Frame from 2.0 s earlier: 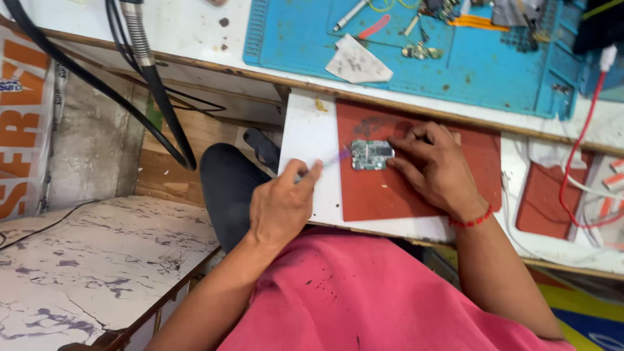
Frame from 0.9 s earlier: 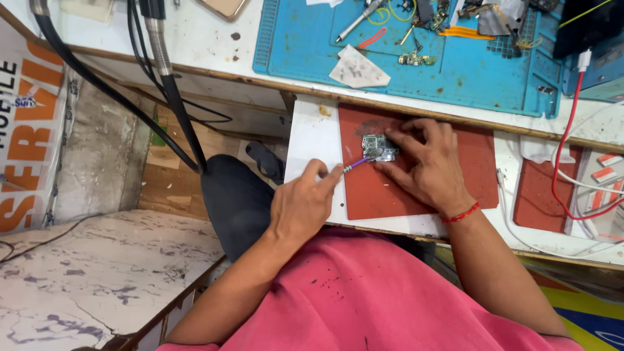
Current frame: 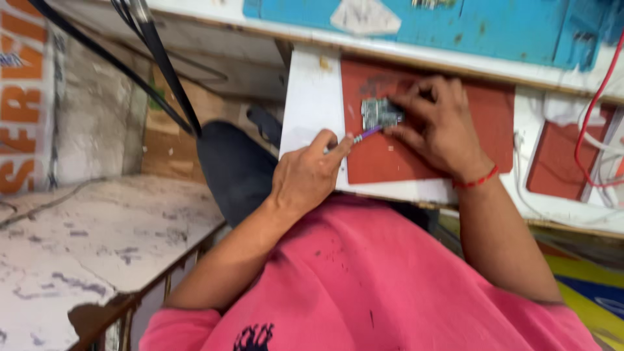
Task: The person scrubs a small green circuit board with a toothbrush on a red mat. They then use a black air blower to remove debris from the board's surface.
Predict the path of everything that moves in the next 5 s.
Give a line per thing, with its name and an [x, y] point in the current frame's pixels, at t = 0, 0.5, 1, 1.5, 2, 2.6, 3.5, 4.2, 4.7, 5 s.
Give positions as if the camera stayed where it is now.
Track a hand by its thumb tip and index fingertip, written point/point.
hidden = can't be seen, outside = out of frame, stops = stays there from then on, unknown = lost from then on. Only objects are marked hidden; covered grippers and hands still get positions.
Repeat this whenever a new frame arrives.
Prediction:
small green circuit board: [381, 113] [382, 119] [387, 121] [388, 127] [386, 123] [385, 124] [384, 125] [381, 133] [384, 128] [382, 120]
purple toothbrush: [352, 141] [352, 148] [341, 129] [339, 137] [354, 147] [340, 130] [338, 142] [327, 143] [332, 138] [342, 147]
left hand: [334, 156]/[350, 139] [330, 153]/[349, 137] [328, 152]/[346, 137] [322, 156]/[337, 140] [329, 156]/[349, 139] [325, 150]/[340, 130] [319, 151]/[335, 134] [320, 159]/[326, 140] [317, 149]/[330, 133] [324, 157]/[340, 141]
right hand: [389, 135]/[393, 101] [401, 133]/[398, 104] [404, 138]/[398, 106] [402, 142]/[396, 113] [399, 140]/[398, 108] [401, 139]/[397, 108] [407, 133]/[405, 108] [392, 144]/[394, 116] [390, 147]/[394, 115] [387, 142]/[395, 108]

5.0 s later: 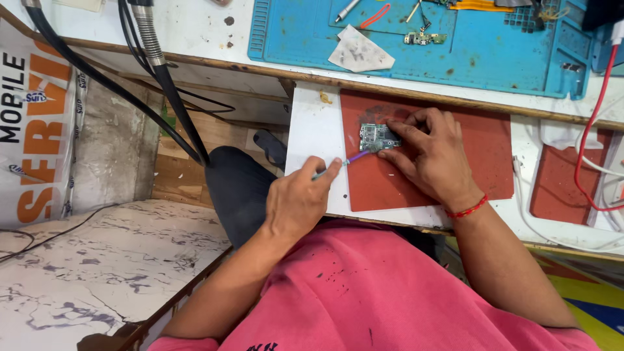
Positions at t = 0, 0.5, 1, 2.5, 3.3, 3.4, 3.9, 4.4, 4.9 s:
small green circuit board: [379, 137] [377, 143] [379, 142] [388, 146] [386, 145] [384, 146] [385, 145] [385, 137] [386, 143]
purple toothbrush: [340, 165] [325, 148] [355, 168] [412, 173] [440, 153] [432, 163] [421, 154] [414, 152] [407, 161]
left hand: [323, 174]/[338, 159] [318, 168]/[334, 151] [346, 178]/[356, 177] [381, 164]/[366, 146] [386, 164]/[368, 142] [384, 166]/[366, 138] stops
right hand: [385, 158]/[391, 125] [387, 159]/[388, 128] [383, 174]/[386, 135] [429, 181]/[409, 146] [451, 177]/[429, 141] [440, 176]/[418, 138] [432, 168]/[408, 136] [429, 172]/[403, 141] [423, 173]/[399, 146]

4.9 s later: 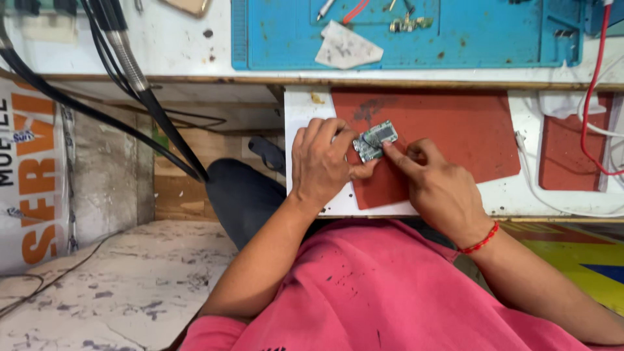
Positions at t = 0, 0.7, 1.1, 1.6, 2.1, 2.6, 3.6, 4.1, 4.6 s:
purple toothbrush: [399, 157] [413, 148] [404, 158] [415, 147] [399, 156] [410, 143] [396, 166] [402, 161] [401, 160]
right hand: [417, 167]/[389, 142] [418, 162]/[395, 134] [416, 164]/[392, 135] [421, 168]/[398, 137] [414, 167]/[390, 137] [416, 160]/[394, 129] [416, 176]/[387, 146] [419, 171]/[391, 139] [411, 169]/[388, 140]

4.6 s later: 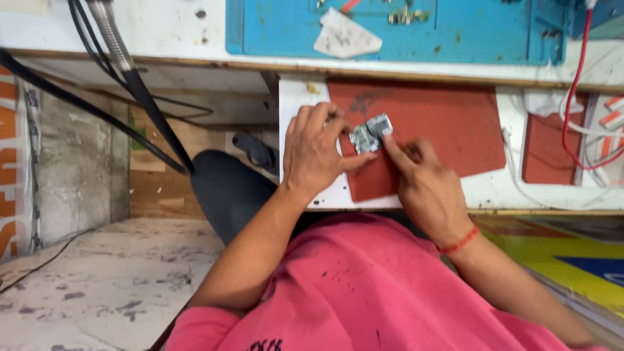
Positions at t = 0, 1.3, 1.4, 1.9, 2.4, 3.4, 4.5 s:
purple toothbrush: [398, 155] [402, 141] [389, 160] [379, 160] [412, 140] [380, 151] [383, 147]
right hand: [407, 164]/[386, 135] [411, 166]/[385, 135] [410, 169]/[383, 137] [401, 181]/[371, 147] [416, 161]/[393, 124] [401, 171]/[371, 137] [397, 167]/[370, 139]

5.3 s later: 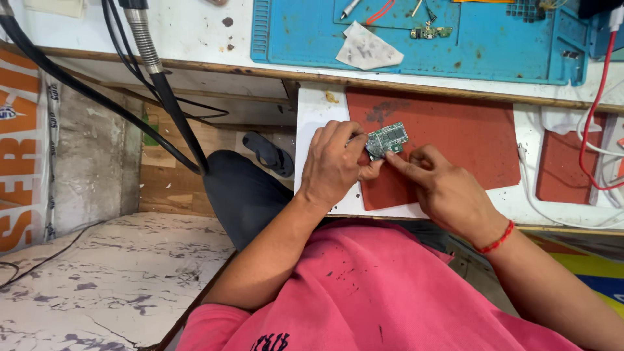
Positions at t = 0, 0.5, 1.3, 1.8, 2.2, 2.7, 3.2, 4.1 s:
purple toothbrush: [406, 167] [430, 156] [404, 167] [401, 166] [419, 148] [409, 163] [416, 154] [418, 149]
left hand: [376, 161]/[364, 141] [380, 159]/[362, 140] [376, 165]/[363, 125] [376, 162]/[372, 128] [380, 168]/[365, 141] [381, 163]/[370, 137] stops
right hand: [423, 174]/[396, 146] [438, 170]/[408, 144] [421, 191]/[395, 152] [421, 182]/[394, 148] [422, 171]/[399, 139] [426, 179]/[401, 145] [426, 165]/[407, 132] [430, 162]/[408, 126]

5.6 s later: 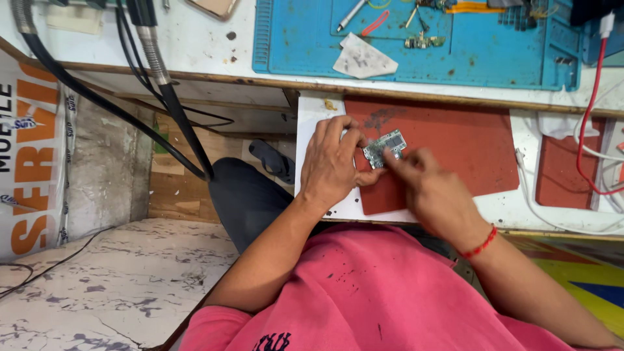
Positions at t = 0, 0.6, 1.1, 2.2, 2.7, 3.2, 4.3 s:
purple toothbrush: [402, 169] [404, 161] [407, 152] [398, 181] [397, 182] [398, 171] [403, 170]
right hand: [413, 180]/[387, 151] [417, 175]/[394, 145] [411, 169]/[391, 141] [413, 196]/[386, 163] [416, 193]/[388, 162] [415, 178]/[387, 150] [424, 192]/[394, 156]

